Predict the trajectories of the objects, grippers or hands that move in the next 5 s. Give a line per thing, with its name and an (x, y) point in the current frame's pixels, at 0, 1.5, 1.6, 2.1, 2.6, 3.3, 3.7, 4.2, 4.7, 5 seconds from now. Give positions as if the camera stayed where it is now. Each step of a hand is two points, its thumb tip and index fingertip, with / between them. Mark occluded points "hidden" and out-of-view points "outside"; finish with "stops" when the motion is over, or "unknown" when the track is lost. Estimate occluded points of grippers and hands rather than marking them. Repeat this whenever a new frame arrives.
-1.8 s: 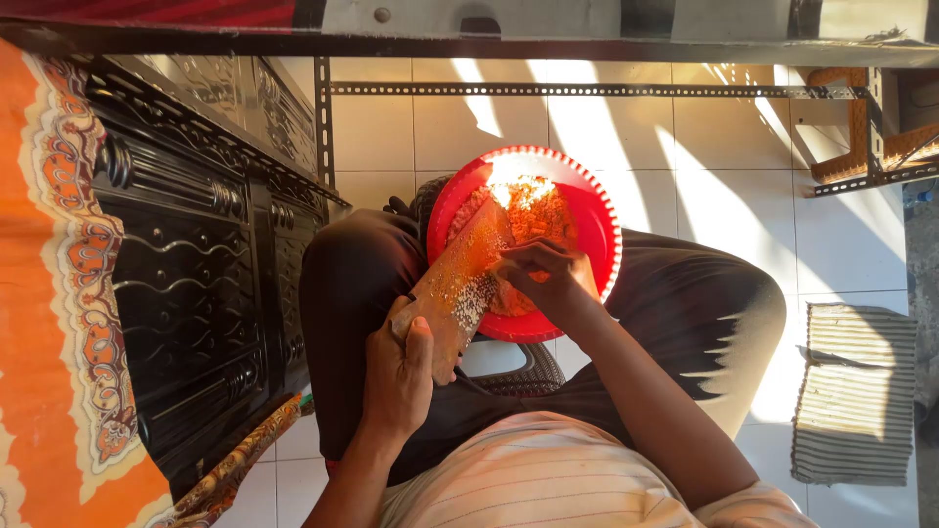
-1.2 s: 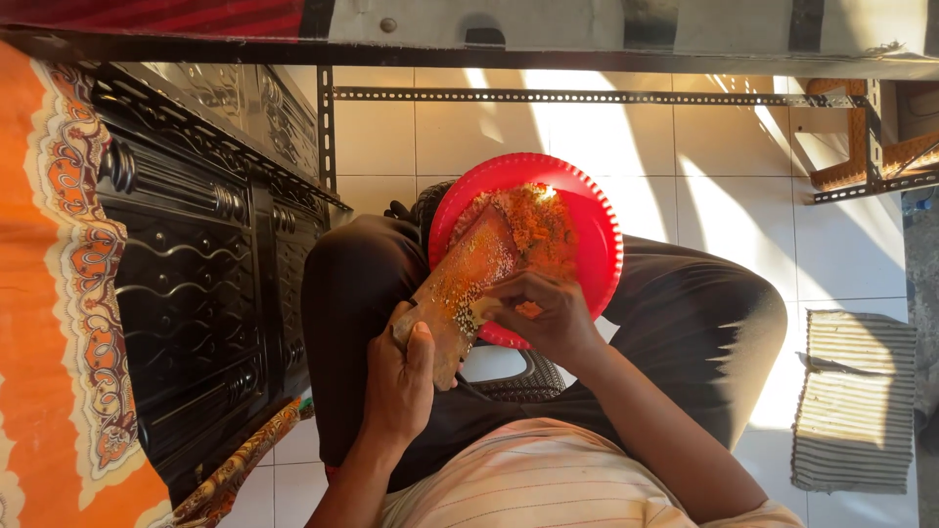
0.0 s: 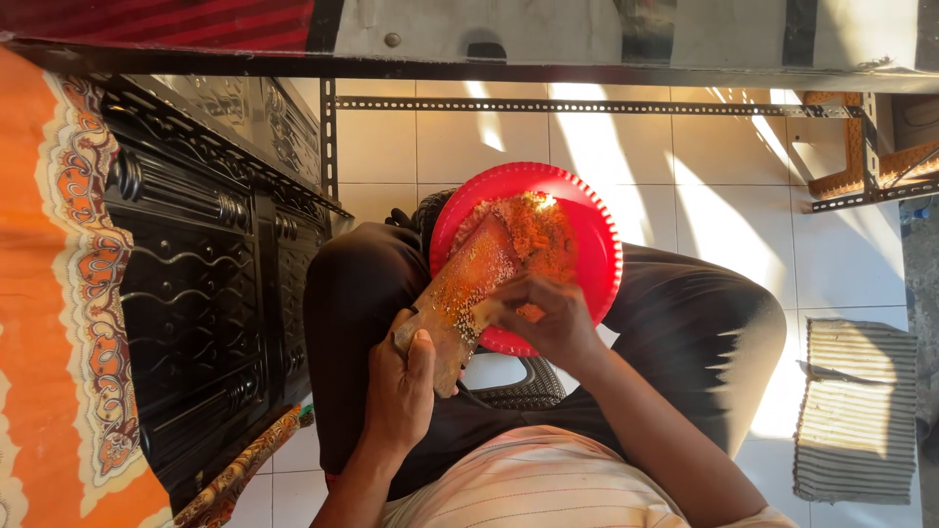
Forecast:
small piece of ginger root: (486, 311) (486, 293) (498, 275) (497, 272) (494, 289) (480, 292) (486, 292) (489, 297) (504, 277) (489, 293)
right hand: (491, 319)/(498, 298) (497, 294)/(501, 281) (504, 274)/(511, 262) (502, 273)/(512, 258) (502, 288)/(507, 276) (485, 291)/(490, 278) (490, 291)/(493, 279) (492, 301)/(501, 286) (507, 278)/(514, 267) (497, 296)/(499, 285)

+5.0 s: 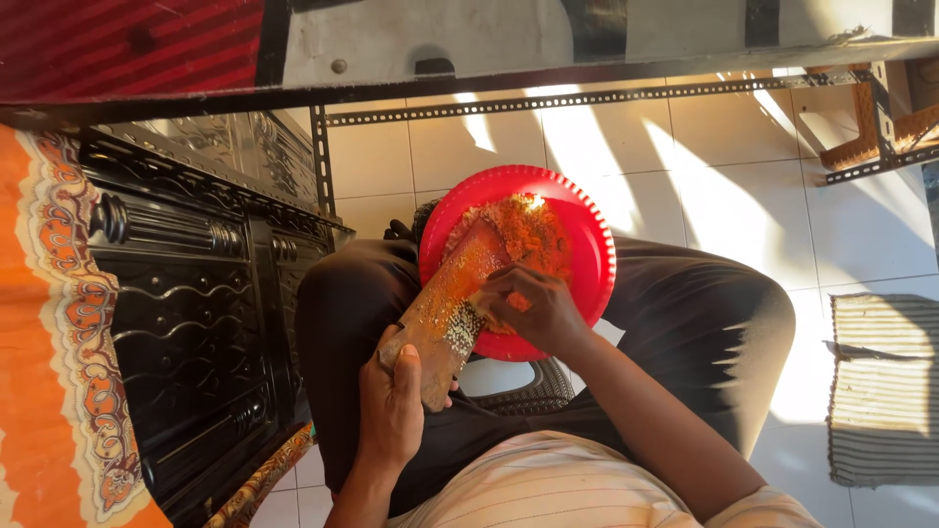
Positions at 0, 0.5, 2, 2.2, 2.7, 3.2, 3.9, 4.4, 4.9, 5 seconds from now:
rectangular wooden grater: (449, 308) (448, 312) (446, 307) (451, 311) (446, 314) (445, 311) (436, 311) stops
small piece of ginger root: (478, 301) (495, 279) (505, 276) (498, 285) (502, 279) (508, 268) (501, 273) (487, 290) (500, 269) (498, 273)
left hand: (407, 342)/(438, 336) (405, 343)/(435, 340) (474, 363)/(402, 298) (482, 367)/(410, 303) (470, 374)/(398, 300) (462, 365)/(395, 298) (465, 369)/(389, 296) stops
right hand: (486, 303)/(487, 293) (496, 280)/(502, 269) (510, 275)/(510, 262) (502, 285)/(506, 274) (504, 280)/(509, 274) (514, 266)/(517, 260) (502, 269)/(510, 259) (490, 288)/(493, 278) (501, 267)/(508, 259) (500, 272)/(504, 259)

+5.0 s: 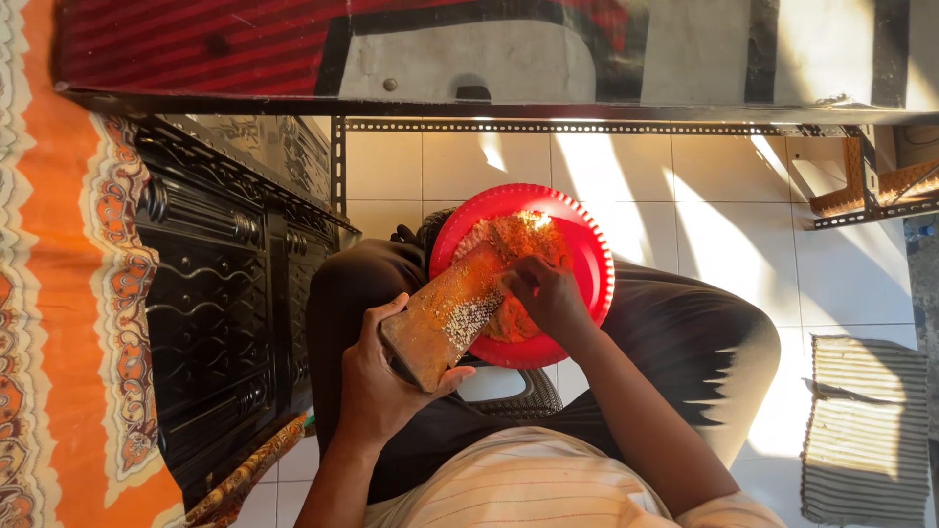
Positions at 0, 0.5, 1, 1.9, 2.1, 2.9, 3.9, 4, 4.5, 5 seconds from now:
small piece of ginger root: (505, 283) (491, 292) (508, 275) (483, 302) (492, 298) (474, 326) (474, 321) (478, 311) (482, 312) (479, 321)
left hand: (471, 371)/(407, 298) (471, 375)/(408, 301) (472, 375)/(408, 301) (476, 380)/(407, 300) stops
right hand: (506, 282)/(511, 270) (495, 290)/(497, 282) (506, 270)/(514, 266) (488, 302)/(486, 294) (495, 293)/(498, 285) (477, 328)/(477, 312) (475, 329)/(475, 312) (487, 313)/(486, 300) (493, 317)/(493, 300) (487, 330)/(484, 312)

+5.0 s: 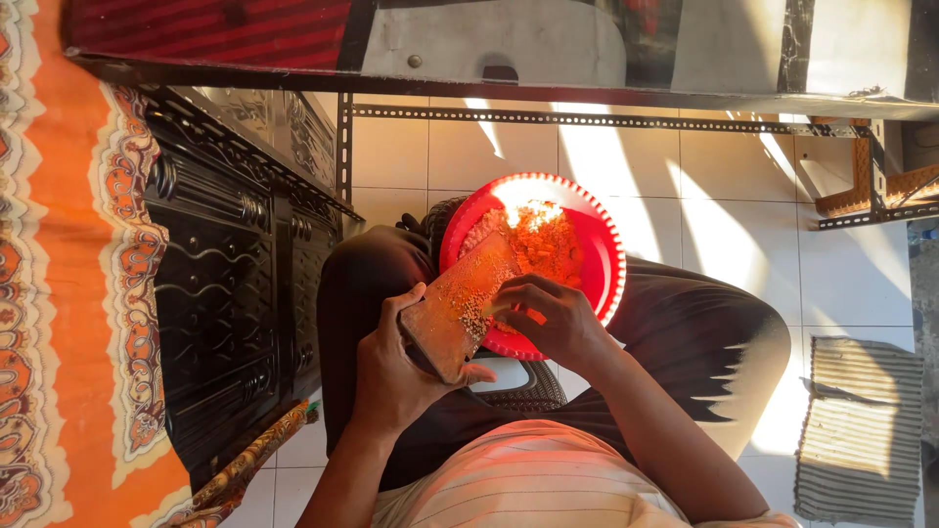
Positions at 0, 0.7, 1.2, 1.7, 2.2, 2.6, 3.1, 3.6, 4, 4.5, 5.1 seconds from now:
small piece of ginger root: (491, 311) (489, 311) (497, 296) (487, 310) (502, 294) (490, 302) (488, 309) (494, 302) (495, 302) (492, 308) (512, 284)
right hand: (500, 320)/(498, 302) (497, 321)/(491, 299) (500, 299)/(497, 288) (493, 302)/(494, 300) (504, 293)/(517, 287) (505, 312)/(493, 290) (495, 317)/(493, 296) (503, 305)/(495, 290) (507, 304)/(500, 289) (498, 310)/(494, 298) (514, 288)/(513, 274)

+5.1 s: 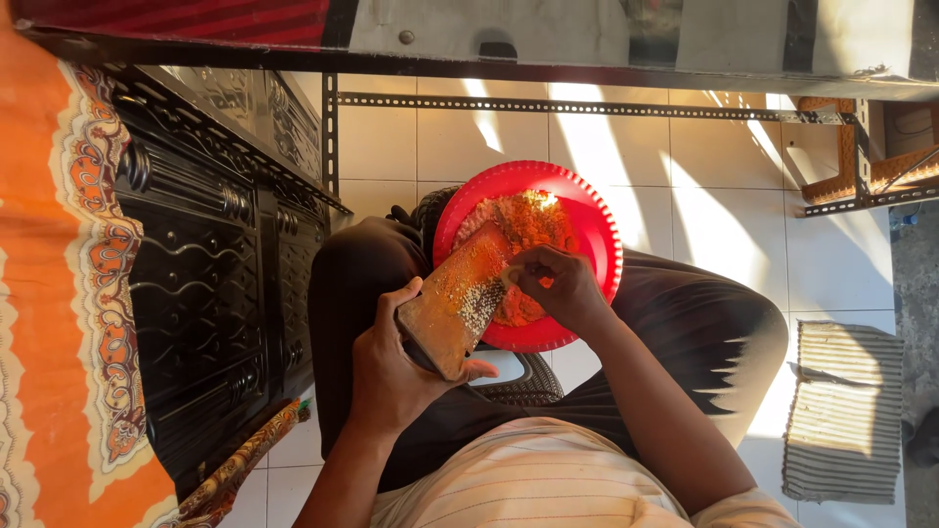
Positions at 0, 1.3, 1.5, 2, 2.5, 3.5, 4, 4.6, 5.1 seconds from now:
small piece of ginger root: (511, 276) (494, 281) (474, 308) (499, 295) (511, 276) (508, 279) (488, 301) (485, 293) (498, 274)
right hand: (513, 279)/(512, 265) (500, 280)/(501, 267) (483, 308)/(482, 294) (505, 295)/(501, 285) (517, 278)/(515, 266) (516, 282)/(512, 270) (498, 306)/(493, 292) (491, 291)/(490, 279) (501, 272)/(502, 260)

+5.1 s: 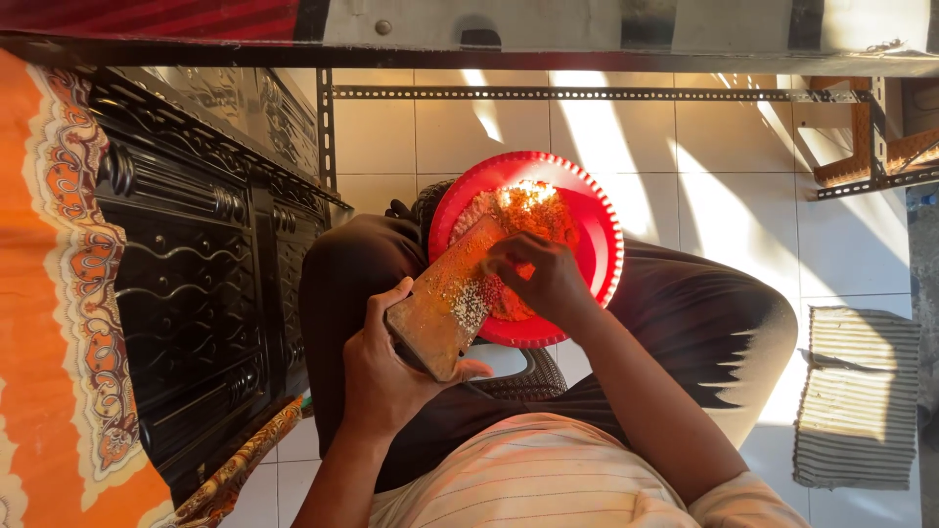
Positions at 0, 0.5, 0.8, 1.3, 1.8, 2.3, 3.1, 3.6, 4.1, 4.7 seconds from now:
small piece of ginger root: (489, 270) (504, 270) (507, 273) (503, 274) (511, 278) (494, 294) (498, 286) (507, 279) (504, 280) (492, 288)
right hand: (492, 267)/(493, 255) (509, 270)/(510, 259) (512, 274)/(508, 266) (512, 279)/(507, 266) (515, 287)/(513, 269) (501, 305)/(499, 284) (504, 289)/(497, 280) (513, 284)/(509, 271) (507, 292)/(505, 268) (500, 295)/(494, 279)

